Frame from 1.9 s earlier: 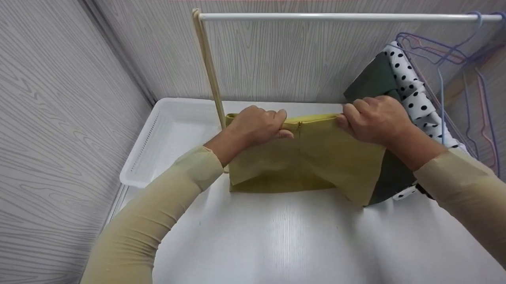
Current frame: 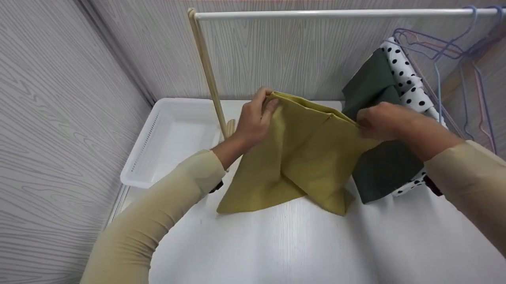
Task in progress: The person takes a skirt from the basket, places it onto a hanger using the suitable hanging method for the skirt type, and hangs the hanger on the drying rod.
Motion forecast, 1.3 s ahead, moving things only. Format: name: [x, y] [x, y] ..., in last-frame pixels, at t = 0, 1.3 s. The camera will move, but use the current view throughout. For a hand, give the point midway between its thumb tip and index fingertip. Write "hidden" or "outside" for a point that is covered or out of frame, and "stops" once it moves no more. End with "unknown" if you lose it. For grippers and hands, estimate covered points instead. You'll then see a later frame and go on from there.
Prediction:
mustard yellow skirt: [296, 154] [300, 169]
left hand: [275, 97] [273, 134]
right hand: [351, 127] [311, 109]

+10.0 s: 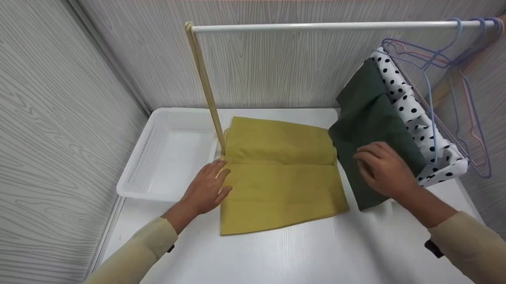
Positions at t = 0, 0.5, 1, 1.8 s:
blue wire hanger: [452, 85] [452, 85] [452, 85] [467, 76]
left hand: [225, 174] [199, 192] [198, 193] [198, 186]
right hand: [355, 157] [465, 104] [484, 101] [478, 97]

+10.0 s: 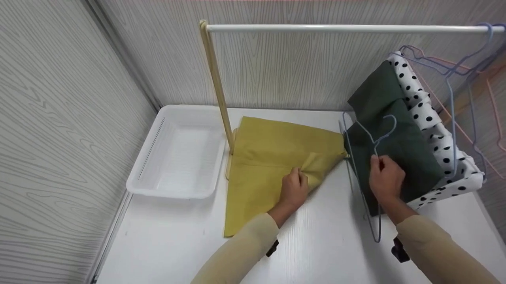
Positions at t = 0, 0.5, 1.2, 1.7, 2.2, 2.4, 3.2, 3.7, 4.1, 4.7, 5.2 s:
mustard yellow skirt: [274, 166] [269, 155] [280, 168] [284, 176] [283, 177] [280, 174] [284, 176] stops
blue wire hanger: [376, 152] [372, 155] [360, 154] [346, 156] [333, 164] [330, 168] [325, 171] [330, 171] [320, 168] [311, 166] [302, 164]
left hand: [300, 170] [281, 150] [321, 178] [327, 201] [318, 199] [312, 176] [322, 154] [328, 158] [317, 157] unknown
right hand: [371, 156] [366, 157] [355, 158] [340, 157] [328, 171] [326, 177] [337, 182] stops

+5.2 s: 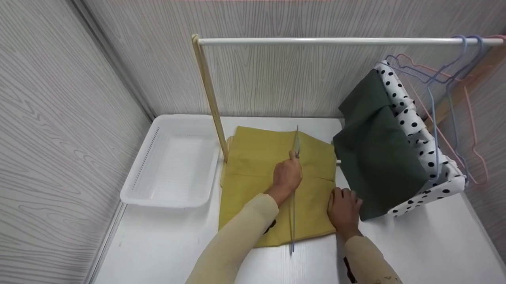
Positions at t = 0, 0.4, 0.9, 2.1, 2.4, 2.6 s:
mustard yellow skirt: [273, 183] [273, 183] [273, 183] [288, 178] [293, 177] [303, 171]
blue wire hanger: [295, 170] [285, 167] [279, 167] [304, 130] [308, 129] [321, 125]
left hand: [292, 157] [284, 154] [278, 154] [302, 108] [300, 110] [294, 112]
right hand: [329, 190] [329, 189] [330, 188] [298, 159] [308, 155] [321, 151]

